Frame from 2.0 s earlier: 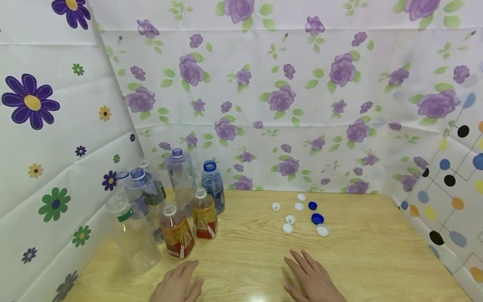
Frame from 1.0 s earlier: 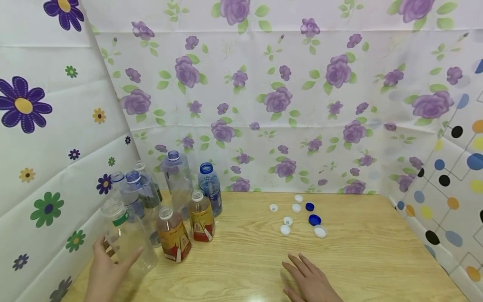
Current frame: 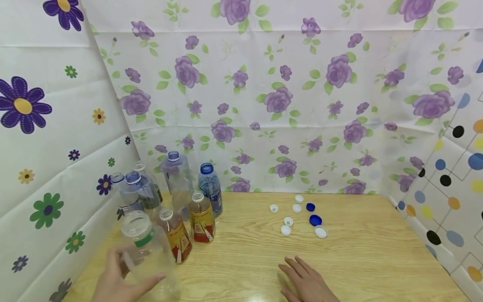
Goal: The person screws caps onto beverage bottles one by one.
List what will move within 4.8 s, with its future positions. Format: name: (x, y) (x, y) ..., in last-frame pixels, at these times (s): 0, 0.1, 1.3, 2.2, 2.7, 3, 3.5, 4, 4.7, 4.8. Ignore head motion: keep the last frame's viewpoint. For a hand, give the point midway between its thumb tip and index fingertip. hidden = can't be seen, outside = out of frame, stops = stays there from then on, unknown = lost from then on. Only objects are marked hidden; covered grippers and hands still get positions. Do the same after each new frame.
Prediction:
clear bottle with green neck label: (149, 257) (161, 256) (260, 224) stops
large white bottle cap: (321, 232) (321, 232) (321, 232) hidden hidden hidden hidden (308, 220) (294, 204) (291, 204)
left hand: (153, 254) (162, 253) (257, 219) stops
right hand: (275, 273) (275, 273) (279, 273) (305, 228) (312, 229) (314, 229) (314, 228) (302, 218) (288, 203) (287, 205)

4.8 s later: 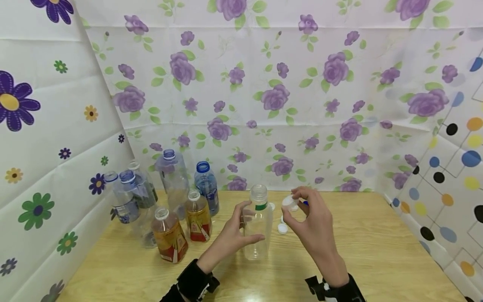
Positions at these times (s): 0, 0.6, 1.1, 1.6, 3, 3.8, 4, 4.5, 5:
large white bottle cap: (289, 202) (266, 185) (259, 188) (261, 190) (258, 190) stops
right hand: (285, 203) (263, 192) (257, 195) (256, 192) (251, 193) stops

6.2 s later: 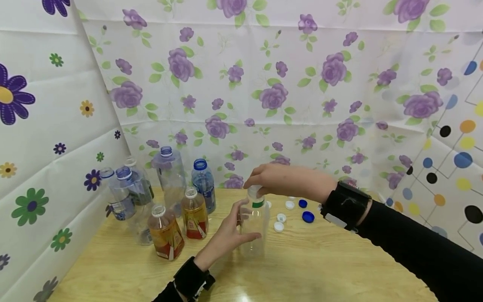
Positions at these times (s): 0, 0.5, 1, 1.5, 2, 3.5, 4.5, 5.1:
clear bottle with green neck label: (255, 222) (254, 222) (254, 223) (253, 223) (255, 223) (246, 197) (247, 176) (246, 175)
large white bottle cap: (256, 191) (257, 192) (256, 192) (255, 192) (257, 187) (246, 164) (247, 146) (247, 146)
left hand: (251, 214) (251, 214) (251, 214) (251, 214) (252, 215) (244, 191) (243, 173) (243, 188)
right hand: (249, 194) (248, 194) (249, 192) (249, 193) (255, 187) (273, 240) (273, 243) (273, 244)

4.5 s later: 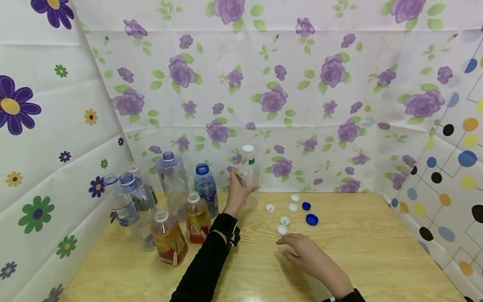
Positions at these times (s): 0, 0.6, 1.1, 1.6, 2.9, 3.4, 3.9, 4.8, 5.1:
tea bottle with red and yellow label: (169, 238) (169, 238) (169, 238) (169, 238) (168, 240) (200, 234) (247, 231) (256, 239) (257, 239)
left hand: (245, 176) (245, 192) (225, 240) (154, 229) (165, 225) (200, 220) (248, 219) (258, 229) (258, 228)
right hand: (276, 246) (276, 247) (276, 248) (275, 248) (275, 249) (276, 250) (277, 248) (281, 244) (283, 226)

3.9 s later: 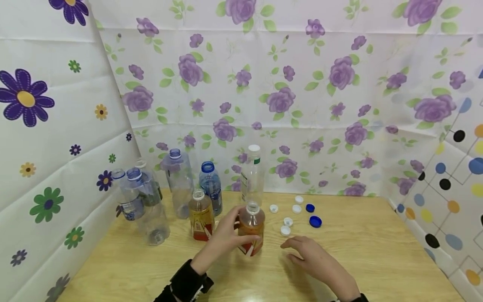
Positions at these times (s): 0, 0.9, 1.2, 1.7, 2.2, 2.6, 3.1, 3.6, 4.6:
tea bottle with red and yellow label: (251, 230) (260, 239) (261, 239) (260, 239) (260, 240) (260, 240) (260, 240) (260, 240) hidden
small white bottle cap: (288, 221) (288, 221) (288, 221) (288, 222) (290, 223) (283, 213) (272, 204) (265, 210) (261, 212)
left hand: (252, 218) (262, 228) stops
right hand: (281, 249) (285, 244) (287, 226) (280, 223) (282, 227) (275, 214) (264, 206) (260, 210) (260, 218)

